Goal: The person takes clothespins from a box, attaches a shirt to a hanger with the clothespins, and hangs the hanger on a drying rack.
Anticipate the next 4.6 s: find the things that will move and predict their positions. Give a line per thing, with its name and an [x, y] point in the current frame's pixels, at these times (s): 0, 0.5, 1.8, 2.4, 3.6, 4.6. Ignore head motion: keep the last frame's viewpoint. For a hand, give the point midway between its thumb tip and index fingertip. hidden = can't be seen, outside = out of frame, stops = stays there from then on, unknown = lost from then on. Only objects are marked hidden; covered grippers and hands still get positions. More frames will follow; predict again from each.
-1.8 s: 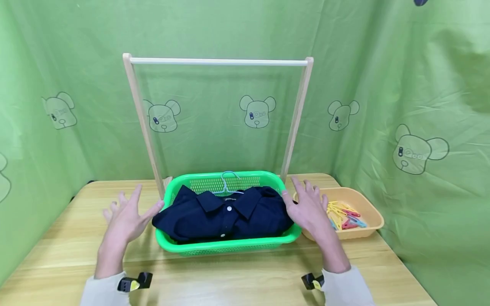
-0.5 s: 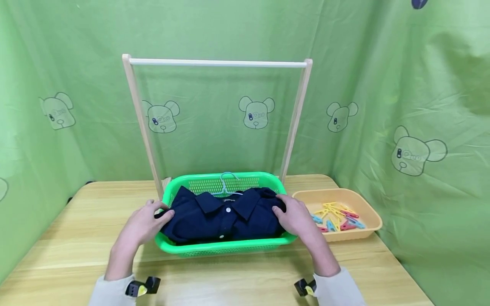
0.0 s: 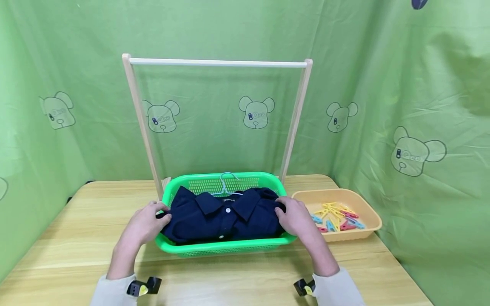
navy collared shirt: [225, 218] [225, 218] [226, 214] [226, 212] [228, 209] [230, 208]
light blue wire hanger: [224, 190] [225, 191] [226, 176] [225, 169] [228, 166] [230, 163]
left hand: [185, 213] [184, 214] [181, 202] [182, 198] [188, 192] [188, 197]
right hand: [288, 202] [289, 204] [293, 196] [293, 192] [298, 187] [302, 185]

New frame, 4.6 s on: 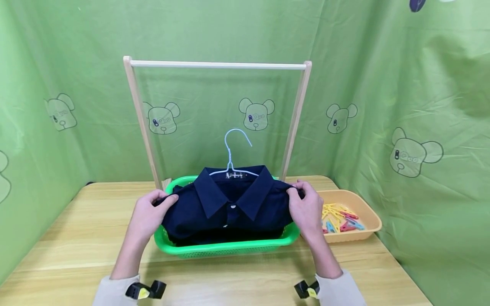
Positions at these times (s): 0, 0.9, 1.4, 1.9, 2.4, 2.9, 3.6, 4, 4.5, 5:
left hand: [188, 198] [186, 199] [189, 199] [184, 198] [187, 198] [192, 207] [193, 208] [190, 206] stops
right hand: [301, 186] [296, 185] [298, 186] [299, 185] [299, 186] [299, 185] [300, 184] [309, 180] [317, 180] [319, 184]

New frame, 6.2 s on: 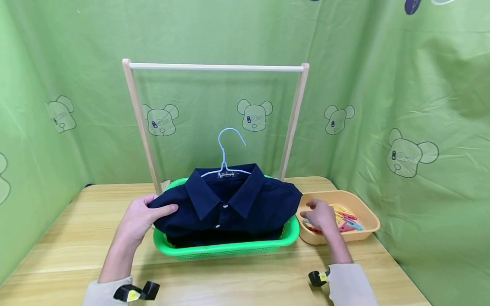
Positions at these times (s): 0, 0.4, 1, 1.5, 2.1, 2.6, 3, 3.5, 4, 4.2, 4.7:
light blue clothespin: hidden hidden hidden hidden hidden hidden [310, 203] [311, 198] [313, 187] [308, 191] [297, 192]
right hand: [315, 208] [316, 213] [318, 216] [319, 218] [319, 217] [318, 210] [316, 204] [318, 195] [320, 185] [317, 182] [307, 181]

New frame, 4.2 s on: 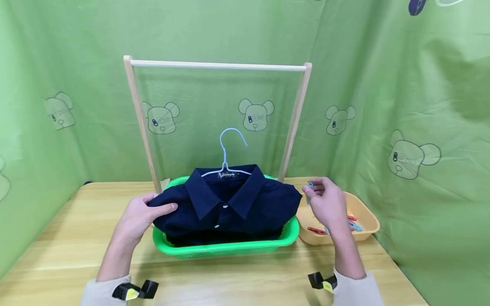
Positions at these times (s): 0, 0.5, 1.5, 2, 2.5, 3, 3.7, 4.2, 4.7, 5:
navy collared shirt: [224, 207] [225, 208] [226, 209] [225, 209] [224, 209] [224, 209] [222, 212] [221, 216] [218, 219] [217, 220]
light blue wire hanger: [224, 164] [225, 165] [226, 165] [225, 166] [223, 147] [223, 139] [225, 151] [226, 155] [228, 166] [228, 167]
light blue clothespin: [309, 192] [298, 193] [270, 179] [251, 172] [224, 169] [202, 167] [190, 173] [185, 177] [184, 182] [183, 184]
right hand: [318, 183] [308, 182] [279, 169] [259, 164] [233, 160] [213, 162] [204, 170] [200, 173] [198, 178] [199, 179]

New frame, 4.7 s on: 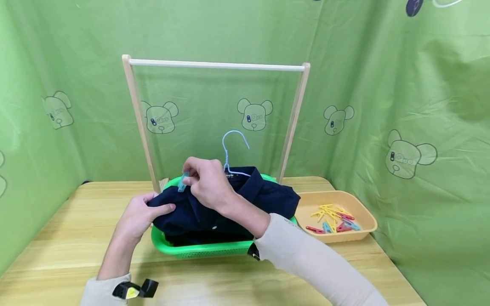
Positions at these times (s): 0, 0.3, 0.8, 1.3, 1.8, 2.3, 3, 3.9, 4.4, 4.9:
navy collared shirt: [217, 218] [216, 219] [216, 220] [216, 220] [216, 220] [216, 220] [219, 217] [222, 209] stops
light blue wire hanger: [227, 166] [227, 167] [227, 166] [225, 165] [225, 166] [224, 165] [224, 153] [223, 167] stops
right hand: [197, 178] [199, 179] [195, 179] [191, 177] [190, 177] [190, 173] [202, 168] [236, 156] [260, 149] [284, 142]

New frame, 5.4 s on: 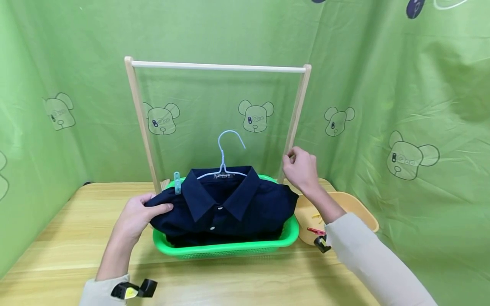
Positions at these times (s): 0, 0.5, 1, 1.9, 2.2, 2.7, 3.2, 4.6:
right hand: [297, 156] [307, 173] [315, 192] [326, 209] [325, 211] [328, 214] [326, 214] [318, 215]

